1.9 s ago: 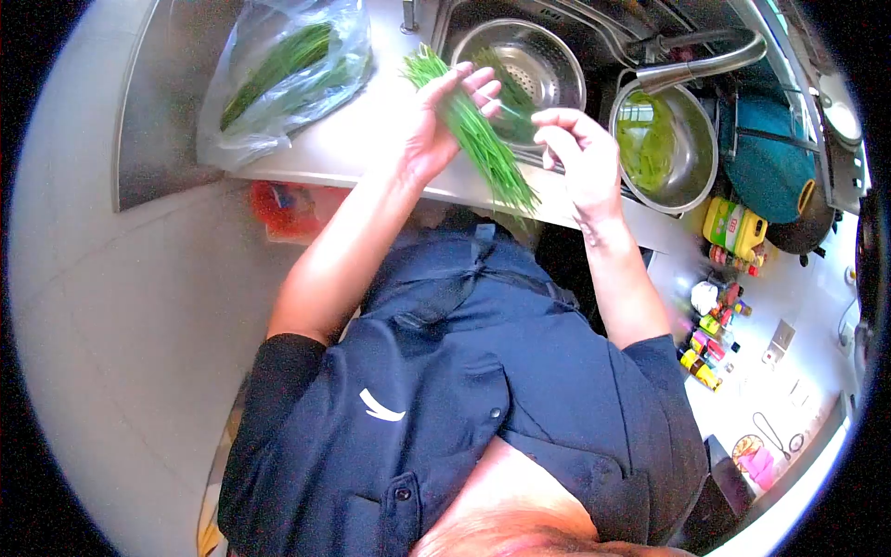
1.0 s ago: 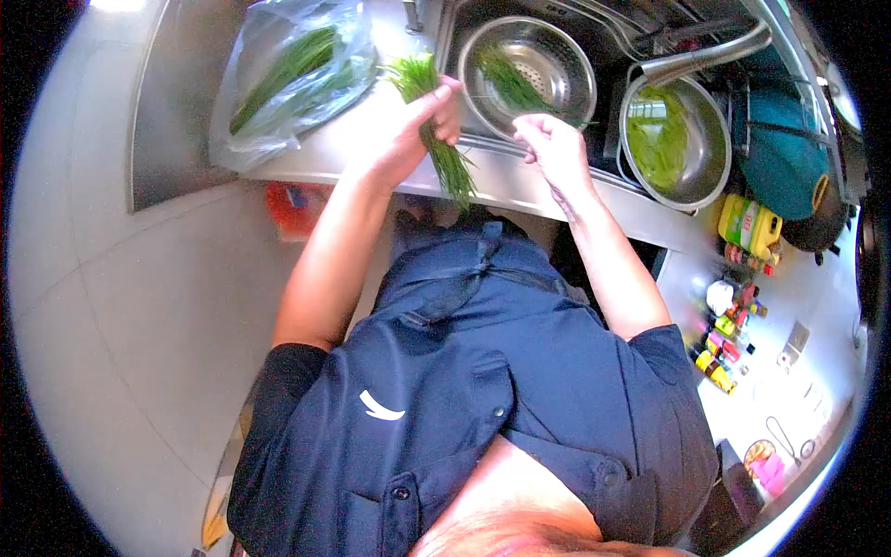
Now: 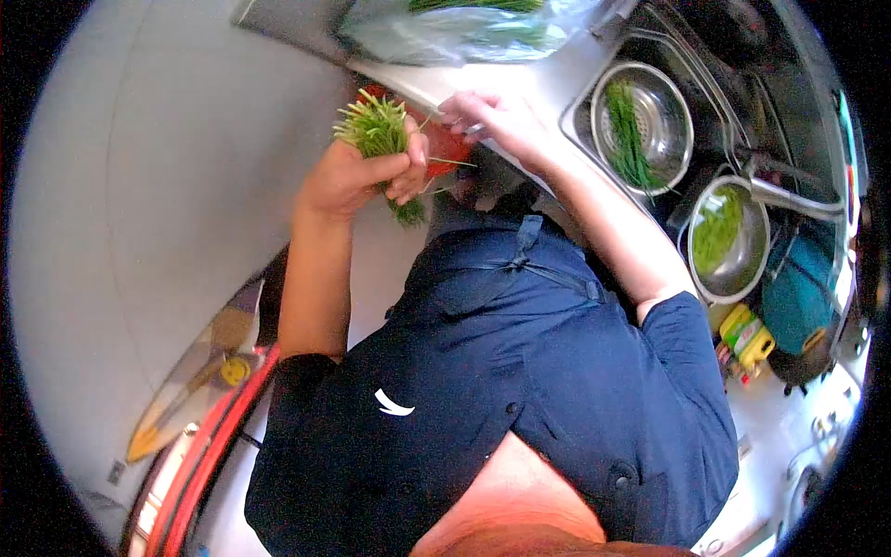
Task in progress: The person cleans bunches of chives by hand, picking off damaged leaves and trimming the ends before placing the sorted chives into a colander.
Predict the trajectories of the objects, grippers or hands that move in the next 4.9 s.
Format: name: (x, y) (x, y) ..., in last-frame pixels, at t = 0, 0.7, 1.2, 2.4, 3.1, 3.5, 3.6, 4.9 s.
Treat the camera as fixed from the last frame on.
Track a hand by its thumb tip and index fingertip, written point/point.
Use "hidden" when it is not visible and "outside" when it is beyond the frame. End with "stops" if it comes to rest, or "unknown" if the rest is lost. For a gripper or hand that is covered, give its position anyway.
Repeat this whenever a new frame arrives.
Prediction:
bunch of green chives: (386, 150) (641, 198) (610, 217) (361, 188) (376, 173) (536, 101) (568, 114) (638, 167)
left hand: (402, 157)/(414, 158) (671, 183)/(666, 180) (634, 188)/(639, 187) (356, 155)/(381, 131) (372, 134)/(393, 120) (533, 66)/(554, 57) (566, 85)/(582, 69) (628, 122)/(633, 117)
right hand: (455, 96)/(442, 112) (695, 169)/(686, 165) (679, 169)/(664, 152) (401, 145)/(403, 150) (419, 138)/(419, 129) (556, 166)/(550, 150) (586, 171)/(572, 163) (674, 233)/(680, 230)

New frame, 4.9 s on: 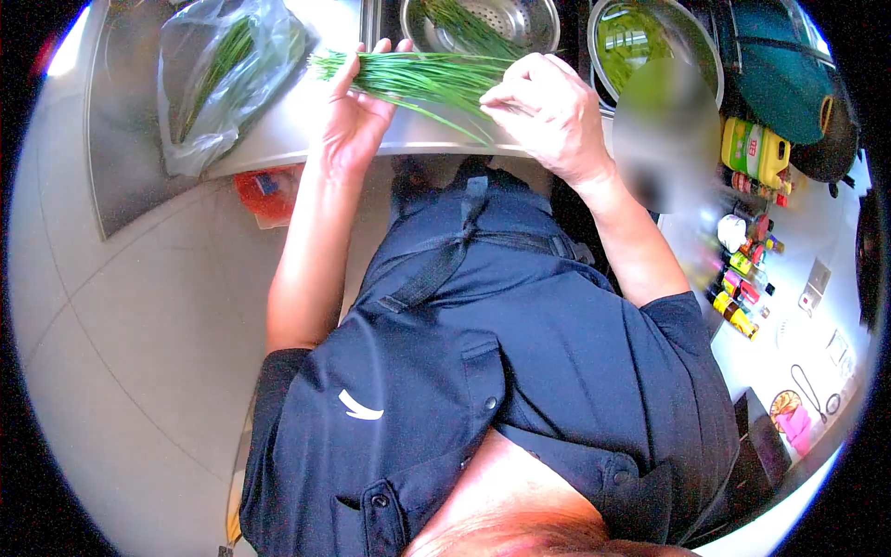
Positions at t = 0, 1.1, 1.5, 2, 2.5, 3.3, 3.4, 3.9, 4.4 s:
bunch of green chives: (415, 78) (417, 88) (415, 88) (413, 91) (415, 101) (401, 99) (391, 106) (237, 283) (231, 280)
left hand: (354, 55)/(365, 43) (363, 63)/(371, 59) (357, 62)/(366, 57) (359, 65)/(368, 60) (353, 71)/(375, 69) (341, 74)/(356, 69) (326, 83)/(341, 77) (193, 310)/(197, 298) (196, 305)/(198, 295)
right hand: (495, 109)/(498, 101) (494, 86)/(504, 82) (496, 92)/(503, 85) (482, 100)/(485, 93) (501, 73)/(501, 72) (524, 62)/(519, 60) (528, 63)/(520, 59) (279, 198)/(278, 186) (242, 200)/(247, 194)

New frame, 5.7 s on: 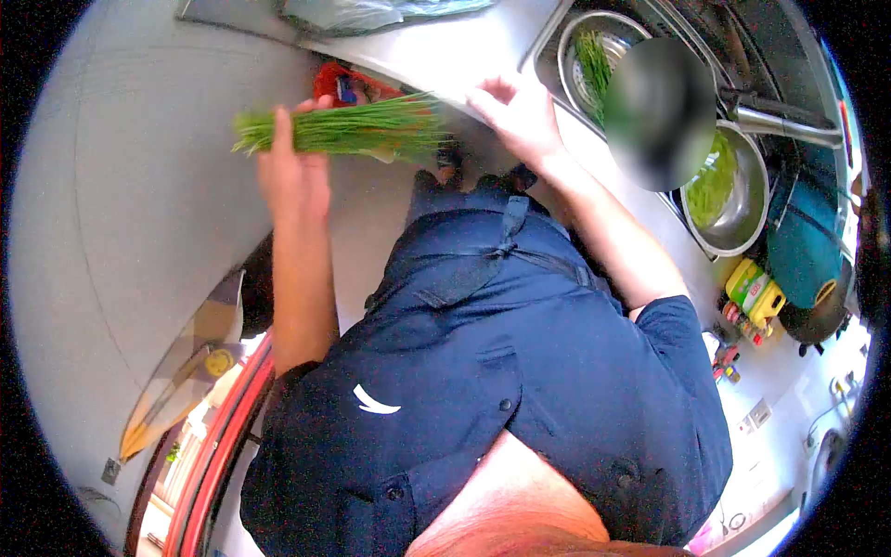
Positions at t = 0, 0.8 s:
bunch of green chives: (345, 131) (263, 185)
left hand: (278, 112)/(292, 106) (218, 183)/(224, 177)
right hand: (466, 94)/(472, 91) (366, 116)/(373, 109)

